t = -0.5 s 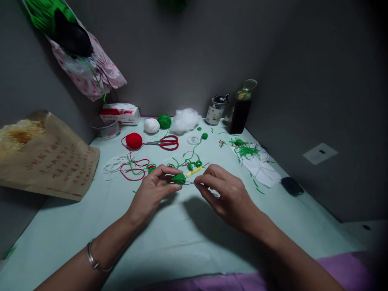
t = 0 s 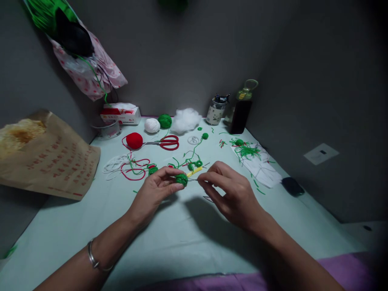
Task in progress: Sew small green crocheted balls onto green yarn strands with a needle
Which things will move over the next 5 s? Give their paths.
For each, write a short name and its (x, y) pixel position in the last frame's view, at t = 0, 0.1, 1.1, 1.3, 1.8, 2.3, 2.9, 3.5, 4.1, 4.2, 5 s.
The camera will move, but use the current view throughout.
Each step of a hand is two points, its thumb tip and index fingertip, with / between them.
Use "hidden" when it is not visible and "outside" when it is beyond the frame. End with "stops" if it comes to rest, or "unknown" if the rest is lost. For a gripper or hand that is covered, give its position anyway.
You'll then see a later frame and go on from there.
green crocheted ball on yarn strand: (181, 179) (182, 180) (181, 181) (182, 181) (183, 181) (185, 183) (184, 183) (184, 187) (184, 182) (183, 181) (185, 184)
left hand: (184, 185)/(183, 174) (185, 185)/(184, 174) (184, 184)/(186, 173) (185, 185)/(185, 174) (187, 188)/(188, 175) (187, 187)/(189, 176) (186, 185)/(188, 177) (189, 192)/(192, 184) (187, 188)/(185, 178) (186, 186)/(184, 176) (187, 191)/(186, 179)
right hand: (203, 181)/(197, 183) (203, 181)/(198, 184) (203, 182)/(198, 189) (202, 181)/(198, 187) (201, 181)/(196, 185) (199, 183)/(191, 185) (193, 182)/(193, 185) (193, 188)/(190, 192) (202, 180)/(197, 182) (199, 182)/(196, 186) (194, 183)/(193, 188)

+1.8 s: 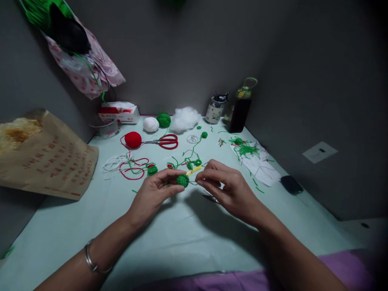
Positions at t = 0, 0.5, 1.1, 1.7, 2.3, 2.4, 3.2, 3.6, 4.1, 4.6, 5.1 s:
green crocheted ball on yarn strand: (182, 180) (184, 182) (183, 182) (183, 186) (183, 181) (182, 180) (184, 183) (181, 182) (180, 183) (174, 193) (195, 205)
sewing needle: (193, 181) (193, 182) hidden hidden (193, 180) (191, 182) hidden hidden hidden hidden (205, 164)
left hand: (186, 187)/(187, 174) (186, 186)/(188, 175) (185, 185)/(187, 176) (188, 191)/(191, 183) (186, 187)/(184, 177) (185, 185)/(183, 176) (186, 190)/(185, 178) (186, 189)/(182, 178) (186, 189)/(182, 178) (183, 195)/(187, 188) (199, 208)/(197, 198)
right hand: (200, 180)/(195, 184) (198, 182)/(190, 184) (192, 181)/(192, 184) (192, 187)/(189, 191) (201, 180)/(196, 181) (198, 181)/(195, 185) (193, 182)/(192, 188) (191, 182)/(188, 185) (189, 183)/(189, 185) (186, 189)/(180, 188) (208, 158)/(213, 166)

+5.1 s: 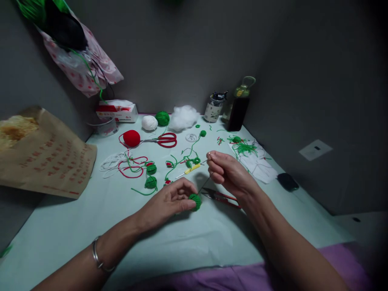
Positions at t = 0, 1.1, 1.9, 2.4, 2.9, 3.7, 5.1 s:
green crocheted ball on yarn strand: (195, 201) (183, 183) (184, 186) (185, 190) (187, 193) hidden (181, 211)
orange thread snips: (223, 198) (214, 183) (200, 187) (197, 188) (218, 172) (208, 188) (208, 187)
left hand: (198, 204)/(196, 195) (187, 190)/(191, 173) (188, 195)/(194, 174) (188, 196)/(195, 176) (190, 199)/(195, 177) (181, 184)/(185, 180) (185, 183)/(184, 181)
right hand: (207, 155)/(212, 164) (214, 182)/(211, 191) (196, 190)/(195, 197) (195, 193)/(195, 199) (210, 175)/(207, 166) (206, 176)/(205, 181) (205, 179)/(202, 182)

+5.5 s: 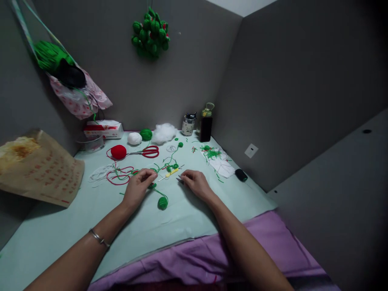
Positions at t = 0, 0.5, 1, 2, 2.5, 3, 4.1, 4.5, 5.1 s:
orange thread snips: (182, 179) (188, 185) stops
black thread spool: (241, 175) (241, 175) (226, 182) (176, 207) (156, 204) (103, 211) (171, 226) (184, 275) (189, 265)
left hand: (159, 174)/(157, 178) (177, 172)/(176, 174) (209, 147)/(206, 134) (173, 209)/(173, 195) (155, 203)/(153, 194) (102, 213)/(101, 204) (162, 213)/(165, 214) (158, 215)/(160, 214) (151, 215)/(155, 215)
right hand: (181, 177)/(179, 181) (179, 194)/(177, 197) (231, 171)/(229, 169) (178, 199)/(175, 200) (186, 203)/(184, 211) (245, 183)/(245, 185) (173, 214)/(166, 198) (188, 227)/(183, 229) (195, 271)/(182, 264)

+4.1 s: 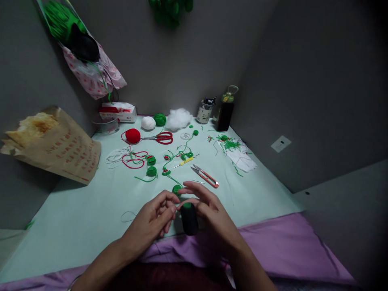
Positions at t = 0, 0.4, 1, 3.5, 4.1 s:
black thread spool: (189, 218) (202, 269) (208, 260) (239, 185) (215, 215)
left hand: (179, 203)/(181, 204) (174, 204)/(175, 203) (168, 205)/(172, 204) unknown
right hand: (191, 205)/(183, 188) (205, 220)/(200, 221) (215, 267)/(199, 257) (245, 184)/(237, 177) (221, 211)/(209, 202)

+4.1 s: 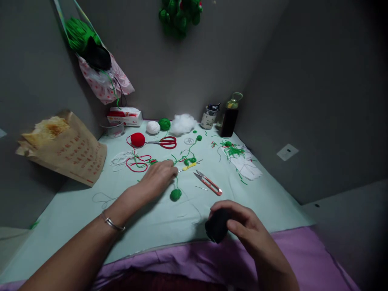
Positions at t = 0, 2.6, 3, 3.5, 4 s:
black thread spool: (218, 225) (239, 198) (227, 221) (211, 207) (200, 212)
left hand: (171, 175)/(175, 179) (167, 212)/(168, 181) (192, 215)/(194, 230) (176, 213)/(185, 209) (197, 220)/(195, 202)
right hand: (225, 220)/(212, 210) (246, 193)/(231, 186) (227, 219)/(212, 203) (207, 212)/(201, 199) (194, 221)/(194, 202)

